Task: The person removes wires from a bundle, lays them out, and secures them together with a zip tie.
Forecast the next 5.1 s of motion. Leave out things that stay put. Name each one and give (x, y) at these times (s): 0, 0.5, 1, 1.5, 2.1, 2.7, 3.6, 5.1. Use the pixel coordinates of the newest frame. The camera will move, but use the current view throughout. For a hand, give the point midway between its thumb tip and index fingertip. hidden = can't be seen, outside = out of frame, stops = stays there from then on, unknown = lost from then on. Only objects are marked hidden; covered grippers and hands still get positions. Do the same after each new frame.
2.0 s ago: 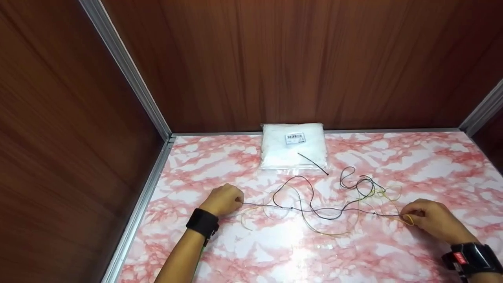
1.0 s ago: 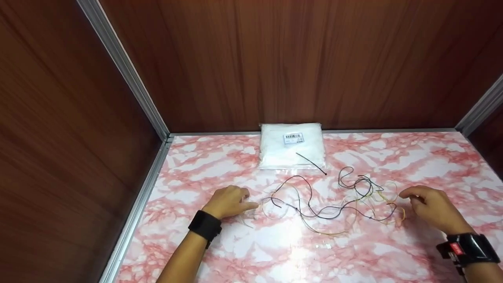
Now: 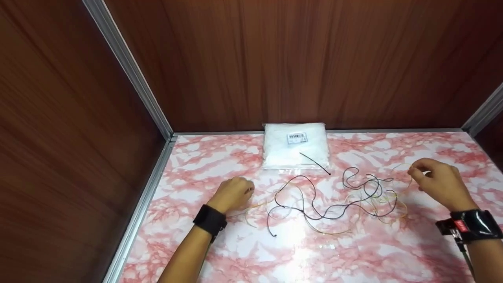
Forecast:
yellow wire: (397, 197) (373, 194) (372, 188) (373, 189) (375, 174) (363, 168) (342, 174) (333, 209)
left hand: (256, 189) (351, 170) (377, 173) (378, 176) (360, 170) (324, 149) (267, 161) (243, 200)
right hand: (411, 168) (388, 171) (381, 176) (377, 171) (393, 176) (402, 180) (425, 183) (419, 213)

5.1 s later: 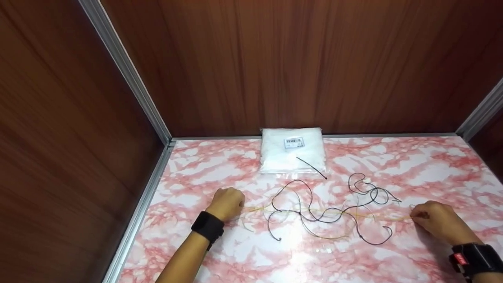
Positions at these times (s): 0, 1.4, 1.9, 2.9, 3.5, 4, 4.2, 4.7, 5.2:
dark green wire: (368, 189) (361, 185) (353, 168) (344, 174) (344, 173) (335, 171) (333, 177) (324, 201) (323, 203)
left hand: (240, 205) (249, 199) (288, 170) (326, 167) (306, 164) (272, 164) (259, 173) (245, 197) (238, 202)
right hand: (415, 217) (383, 183) (374, 165) (370, 178) (389, 176) (410, 173) (415, 176) (411, 200) (413, 203)

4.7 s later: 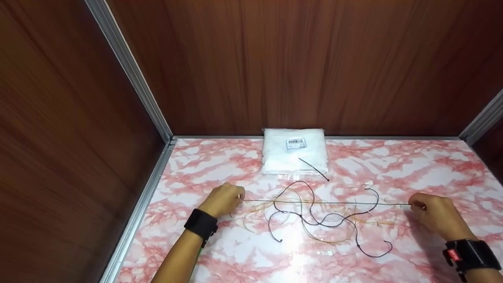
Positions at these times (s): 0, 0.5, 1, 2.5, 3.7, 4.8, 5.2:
black zip tie: (314, 168) (314, 168) (314, 168) (310, 165) (374, 213) (408, 249) (407, 243)
left hand: (246, 197) (239, 202) (239, 201) (243, 195) (275, 178) (302, 182) (312, 182)
right hand: (414, 204) (415, 207) (410, 204) (329, 176) (420, 244) (467, 265) (462, 279)

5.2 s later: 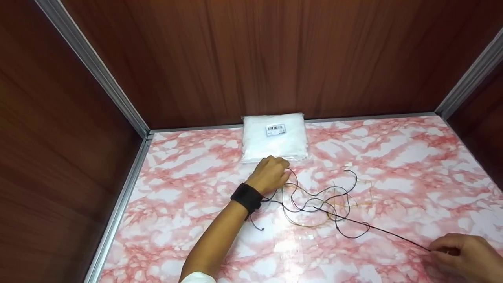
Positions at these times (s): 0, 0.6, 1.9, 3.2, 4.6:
black zip tie: (373, 227) (352, 231) (320, 222) (303, 206) (307, 206)
left hand: (291, 168) (294, 179) (293, 181) (299, 165) (308, 185)
right hand: (434, 251) (406, 259) (356, 252) (330, 240) (310, 190)

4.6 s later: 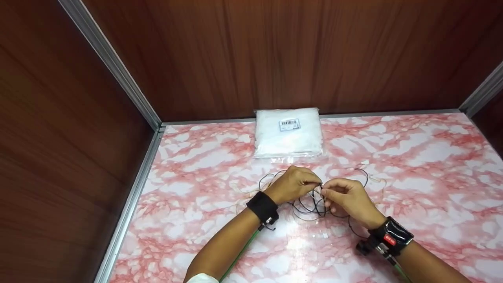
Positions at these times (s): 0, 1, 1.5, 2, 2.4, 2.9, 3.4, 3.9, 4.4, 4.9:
black zip tie: (323, 204) (321, 205) (322, 206) (321, 206) (321, 207) (317, 201) (317, 205) (317, 200) (314, 198) (309, 186)
left hand: (324, 183) (322, 182) (323, 183) (322, 183) (324, 182) (323, 179) (322, 179) (321, 173) (318, 188) (313, 183)
right hand: (326, 188) (326, 189) (326, 190) (325, 190) (325, 189) (319, 180) (317, 186) (317, 193) (315, 194) (313, 196)

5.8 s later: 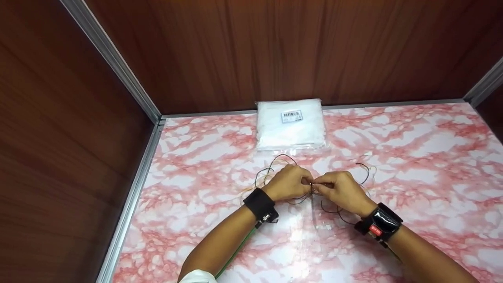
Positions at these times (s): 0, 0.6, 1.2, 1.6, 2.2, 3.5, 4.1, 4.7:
black zip tie: (311, 187) (310, 188) (310, 190) (310, 191) (307, 189) (304, 188) (295, 185) (284, 181)
left hand: (318, 185) (309, 185) (311, 186) (313, 185) (314, 180) (313, 179) (302, 175) (291, 172)
right hand: (315, 184) (316, 190) (325, 191) (320, 196) (319, 183) (326, 182) (334, 187) (344, 186)

